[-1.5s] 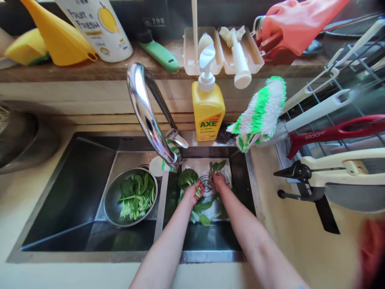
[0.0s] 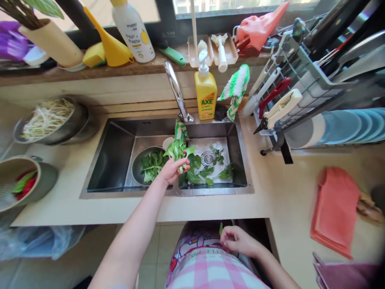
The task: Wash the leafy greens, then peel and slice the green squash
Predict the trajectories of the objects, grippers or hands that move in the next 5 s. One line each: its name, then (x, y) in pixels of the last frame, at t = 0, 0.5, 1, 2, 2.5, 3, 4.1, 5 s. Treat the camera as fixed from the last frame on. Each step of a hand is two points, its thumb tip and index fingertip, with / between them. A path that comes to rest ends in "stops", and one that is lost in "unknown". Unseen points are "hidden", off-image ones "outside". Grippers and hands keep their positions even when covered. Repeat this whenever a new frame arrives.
bunch of leafy greens: (178, 150) (143, 156) (155, 164) stops
left hand: (187, 160)/(186, 156) (154, 161)/(153, 158) (169, 169)/(170, 166) (206, 159)/(207, 153) (209, 154)/(209, 157) (209, 156)/(207, 157) (206, 156)/(204, 157) (209, 155)/(208, 157)
right hand: (224, 242)/(223, 242) (215, 237)/(208, 231) (197, 159)/(198, 160) (210, 150)/(210, 153) (208, 156)/(209, 159) (209, 156)/(209, 159) unknown

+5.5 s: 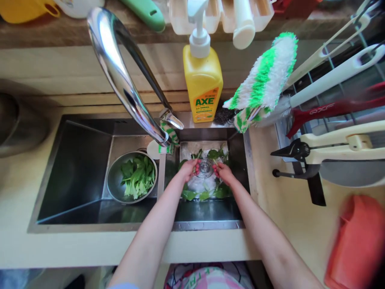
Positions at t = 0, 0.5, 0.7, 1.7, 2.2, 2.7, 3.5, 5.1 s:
small bunch of leafy greens: (196, 157) (178, 156) (178, 159) (142, 170) (133, 175) hidden hidden hidden
loose green leaves: (203, 193) (203, 193) (203, 193) (203, 193) (203, 193) (203, 193) (203, 193) (201, 185)
left hand: (201, 159)/(199, 162) (183, 153)/(182, 158) (182, 157)/(183, 158) (148, 181)/(153, 177) (133, 183)/(133, 183) (193, 170)/(196, 158) (203, 170)/(204, 170) (204, 173)/(204, 173)
right hand: (213, 166)/(212, 168) (193, 181)/(195, 186) (210, 173)/(208, 173) (216, 182)/(217, 183) (219, 172)/(218, 166) (217, 160)/(216, 159) (203, 166)/(204, 167) (204, 172)/(204, 166)

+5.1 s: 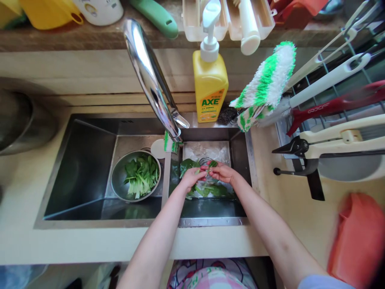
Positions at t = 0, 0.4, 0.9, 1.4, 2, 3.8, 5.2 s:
loose green leaves: (205, 183) (206, 187) (206, 187) (189, 169) (194, 171) (215, 177) (140, 177)
left hand: (207, 172)/(207, 172) (203, 176)/(203, 177) (142, 171)/(143, 170) (139, 189)/(140, 179) (188, 173)/(188, 166) (175, 166)/(177, 164) (209, 168)/(210, 167)
right hand: (208, 170)/(207, 165) (215, 175)/(214, 174) (210, 182)/(210, 180) (201, 172)/(198, 173) (200, 174)/(197, 165) (213, 180)/(214, 177) (220, 272)/(214, 273)

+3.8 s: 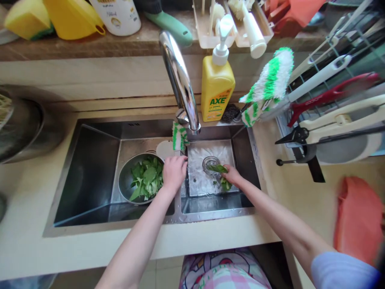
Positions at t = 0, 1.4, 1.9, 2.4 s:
loose green leaves: (221, 174) (148, 179) stops
left hand: (186, 164)/(187, 161) (215, 166)/(215, 165) unknown
right hand: (220, 176)/(221, 173) (239, 260)/(233, 261) unknown

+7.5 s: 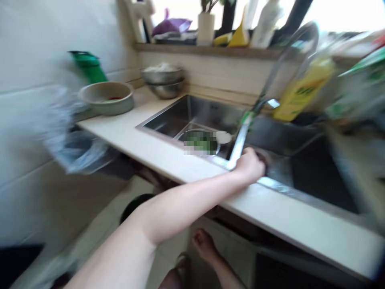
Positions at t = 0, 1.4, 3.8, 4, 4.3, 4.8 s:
metal bowl: (199, 142) (199, 142) (141, 118) (138, 118) (142, 109) (150, 91)
small white round dish: (224, 137) (224, 137) (219, 137) (221, 134) (249, 142) (276, 149)
loose green leaves: hidden (213, 123) (147, 119) (145, 121) (148, 114) (153, 100)
left hand: (263, 159)/(255, 155) (253, 150)/(248, 150) (122, 107)/(121, 106) (121, 109)/(119, 108) unknown

